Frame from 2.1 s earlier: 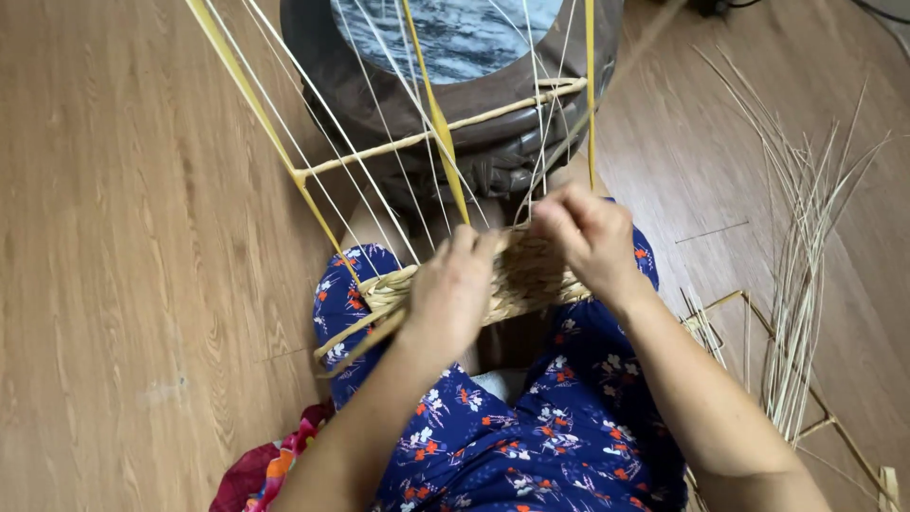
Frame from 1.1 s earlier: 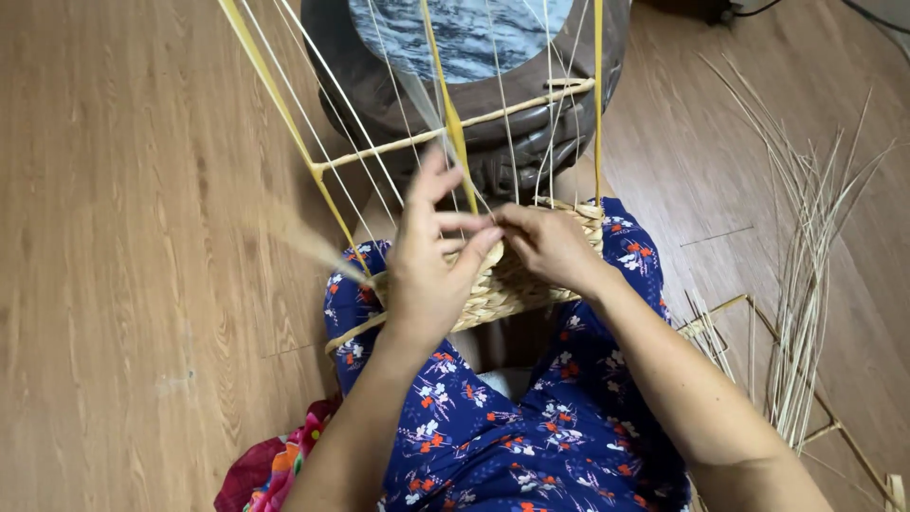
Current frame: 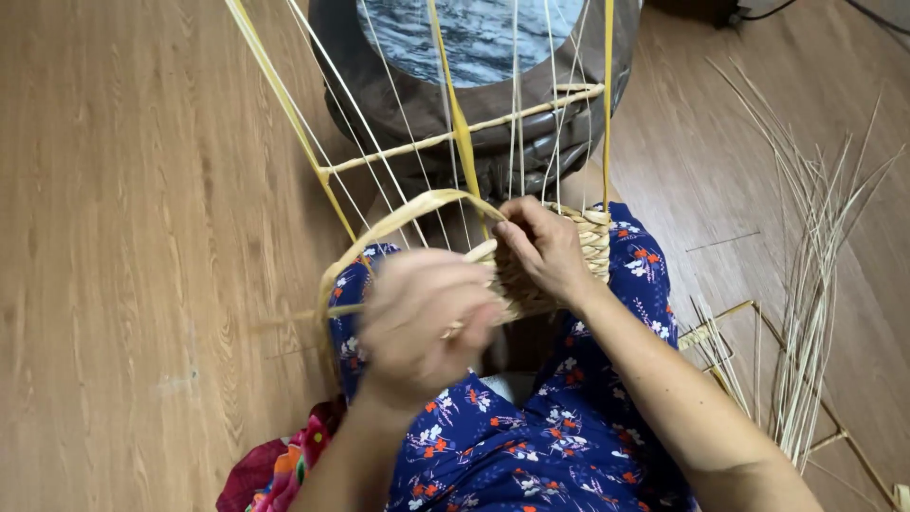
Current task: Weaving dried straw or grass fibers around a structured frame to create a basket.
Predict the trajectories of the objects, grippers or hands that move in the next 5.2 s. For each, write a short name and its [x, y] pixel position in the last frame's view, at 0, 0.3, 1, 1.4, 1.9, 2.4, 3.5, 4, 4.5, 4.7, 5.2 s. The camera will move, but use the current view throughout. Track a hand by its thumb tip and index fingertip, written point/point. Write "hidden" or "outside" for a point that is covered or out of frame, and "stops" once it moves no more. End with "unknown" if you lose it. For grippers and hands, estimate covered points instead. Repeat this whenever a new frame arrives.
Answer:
long golden straw strand: [398, 218] [397, 195] [434, 282] [425, 247] [324, 244] [305, 349] [358, 302] [356, 317] [410, 272] [358, 214] [358, 201]
short tan straw strand: [327, 313] [327, 313] [327, 313] [327, 313] [327, 313] [327, 313] [362, 152] [332, 295] [283, 306] [313, 280] hidden
left hand: [489, 279]/[481, 276] [470, 225]/[461, 195] [438, 244]/[448, 233] [414, 269]/[423, 265] [285, 302]/[296, 298] [216, 340]/[238, 350] [456, 228]/[462, 219] [454, 293]/[450, 254] [429, 284]/[424, 267] [445, 271]/[438, 262] [338, 219]/[389, 219]
right hand: [499, 225]/[501, 216] [493, 220]/[498, 212] [494, 238]/[491, 224] [491, 240]/[485, 224] [493, 238]/[489, 223] [494, 237]/[487, 223] [489, 242]/[490, 228] [468, 249]/[469, 239] [458, 268]/[450, 245] [455, 250]/[456, 235] [461, 238]/[462, 227]

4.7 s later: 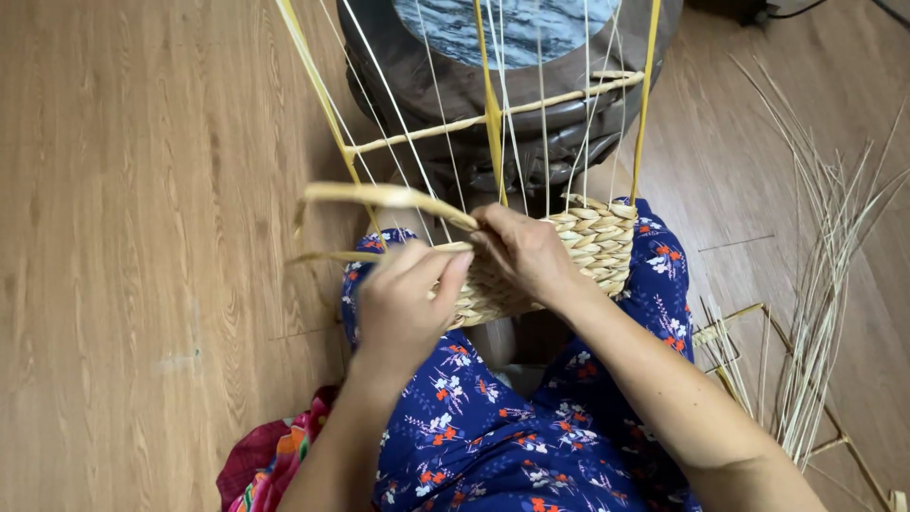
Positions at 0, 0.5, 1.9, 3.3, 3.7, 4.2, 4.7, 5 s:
long golden straw strand: [377, 195] [377, 181] hidden [324, 302] [381, 220] [254, 281] [388, 278] [333, 328]
short tan straw strand: [348, 256] hidden [294, 227] [306, 257] [336, 238] hidden hidden hidden
left hand: [469, 256]/[461, 246] [363, 196]/[414, 200] [435, 253]/[415, 255] [411, 264]/[411, 252] [426, 228]/[427, 219] [281, 267]/[335, 249] [369, 289]/[366, 284] [415, 288]/[407, 265]
right hand: [474, 236]/[477, 221] [481, 225]/[482, 213] [450, 232]/[456, 224] [442, 251]/[434, 230] [442, 232]/[446, 221] [432, 231]/[429, 226] [427, 233]/[435, 224] [437, 217]/[443, 218]

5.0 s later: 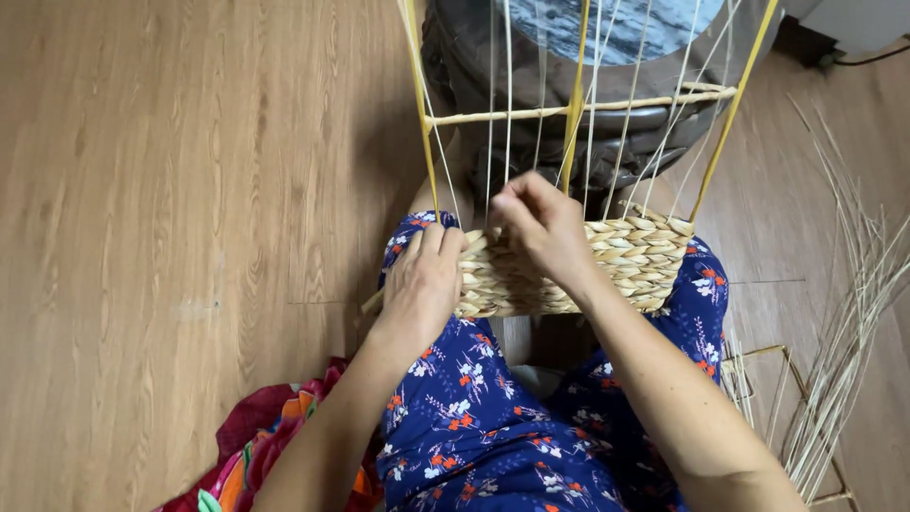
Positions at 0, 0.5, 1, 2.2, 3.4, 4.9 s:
long golden straw strand: [377, 300] hidden hidden [385, 185] [361, 235] [397, 236]
short tan straw strand: hidden [409, 168] [372, 223] [333, 280] [398, 281] [454, 170]
left hand: [465, 273]/[463, 248] [456, 240]/[451, 227] [452, 230]/[443, 192] [436, 252]/[430, 245] [320, 244]/[355, 274] [441, 245]/[440, 225]
right hand: [496, 206]/[501, 209] [469, 224]/[476, 213] [466, 230]/[464, 221] [451, 232]/[457, 215] [456, 224]/[444, 209] [461, 215]/[450, 201]

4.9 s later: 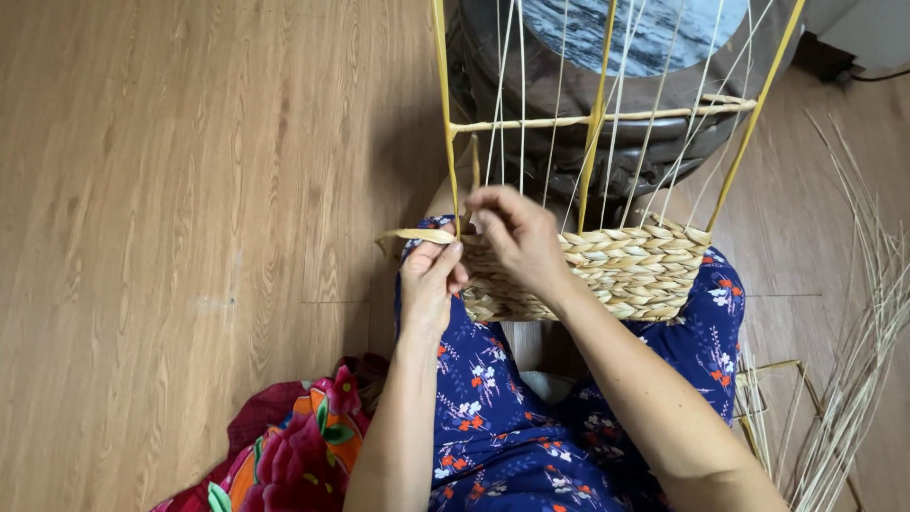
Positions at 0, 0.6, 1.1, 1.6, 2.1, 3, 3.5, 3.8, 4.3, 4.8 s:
long golden straw strand: [417, 235] [421, 222] [413, 258] [461, 264] [604, 362] [603, 191] [653, 223] [707, 268] stops
short tan straw strand: [475, 171] [492, 192] [474, 256] [483, 292] [483, 288] [485, 286] [485, 286] [484, 282] [499, 233] [501, 201]
left hand: [458, 245]/[458, 226] [438, 220]/[456, 230] [460, 252]/[465, 233] [477, 236]/[479, 222] [465, 232]/[472, 224] [498, 232]/[500, 223] [486, 222]/[495, 214] [480, 218]/[487, 216] [493, 221]/[492, 217] [493, 217]/[492, 213]
right hand: [481, 215]/[471, 201] [472, 220]/[477, 210] [490, 264]/[493, 259] [509, 239]/[510, 220] [493, 210]/[485, 189] [620, 247]/[626, 174] [576, 248]/[594, 238] [519, 288]/[498, 270] [513, 223]/[518, 211] [508, 242]/[513, 231]

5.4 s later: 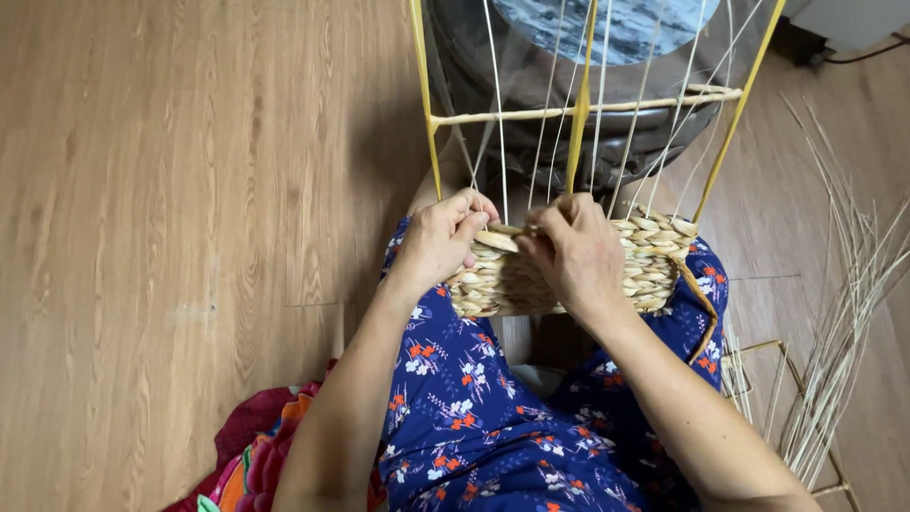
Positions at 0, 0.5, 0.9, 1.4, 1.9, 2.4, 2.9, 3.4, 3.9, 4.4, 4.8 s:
long golden straw strand: [677, 262] [677, 262] [677, 262] [677, 262] [677, 262] [677, 262] [677, 262] [677, 262] [677, 262] [677, 262] [708, 305]
long pale straw strand: hidden hidden hidden hidden hidden hidden [397, 330] [498, 266] [731, 317] [720, 263] [711, 275]
left hand: [483, 215]/[491, 217] [481, 215]/[490, 211] [360, 360]/[355, 358] [357, 382]/[355, 374] [358, 318]/[355, 312] [363, 374]/[363, 377] [487, 251]/[484, 236] [493, 227]/[486, 212] [492, 230]/[491, 221] [482, 246]/[482, 242] [494, 221]/[488, 213]
right hand: [525, 237]/[540, 225] [532, 240]/[543, 235] [534, 227]/[547, 228] [532, 229]/[545, 230] [535, 228]/[548, 230] [534, 229]/[548, 231] [541, 232]/[544, 221] [602, 215]/[589, 205] unknown

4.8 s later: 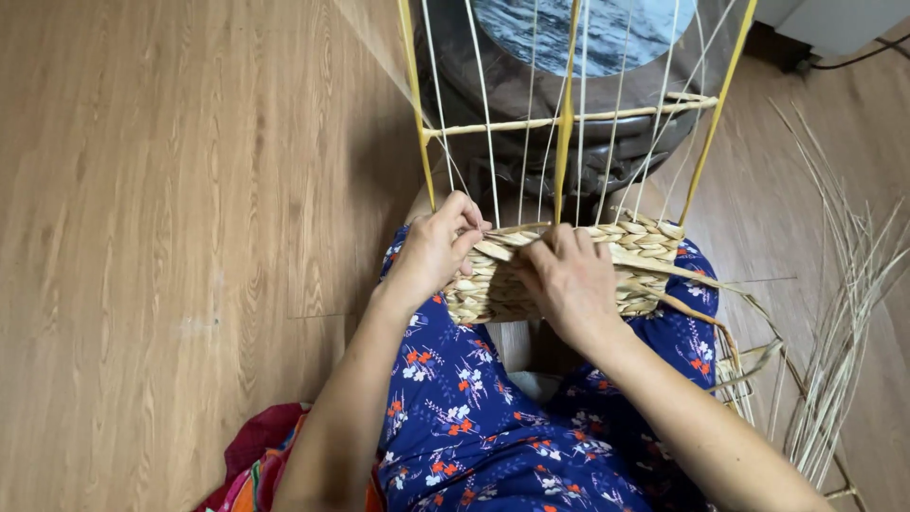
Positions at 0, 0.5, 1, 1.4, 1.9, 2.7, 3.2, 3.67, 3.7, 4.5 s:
long golden straw strand: [665, 299] [580, 205] [600, 216] [669, 213] [669, 255] [675, 288] [675, 288] [676, 293] [681, 297] [631, 176]
long pale straw strand: [675, 272] [680, 279] [702, 306] [702, 306] [697, 296] [641, 225] [677, 251] [687, 301] [691, 303] [566, 282]
left hand: [482, 229]/[476, 221] [489, 232]/[482, 226] [500, 228]/[501, 229] [483, 217]/[491, 211] [500, 220]/[495, 213] [506, 227]/[510, 221] [518, 223]/[520, 219] [520, 223]/[518, 214] [522, 226]/[521, 216] [527, 216]/[526, 216]
right hand: [518, 264]/[530, 250] [515, 238]/[507, 221] [585, 225]/[564, 229] [587, 236]/[605, 228] [536, 262]/[542, 229] [596, 200]/[592, 202] [548, 242]/[544, 229] [551, 279]/[560, 253] [555, 280]/[561, 257] [620, 208]/[604, 212]

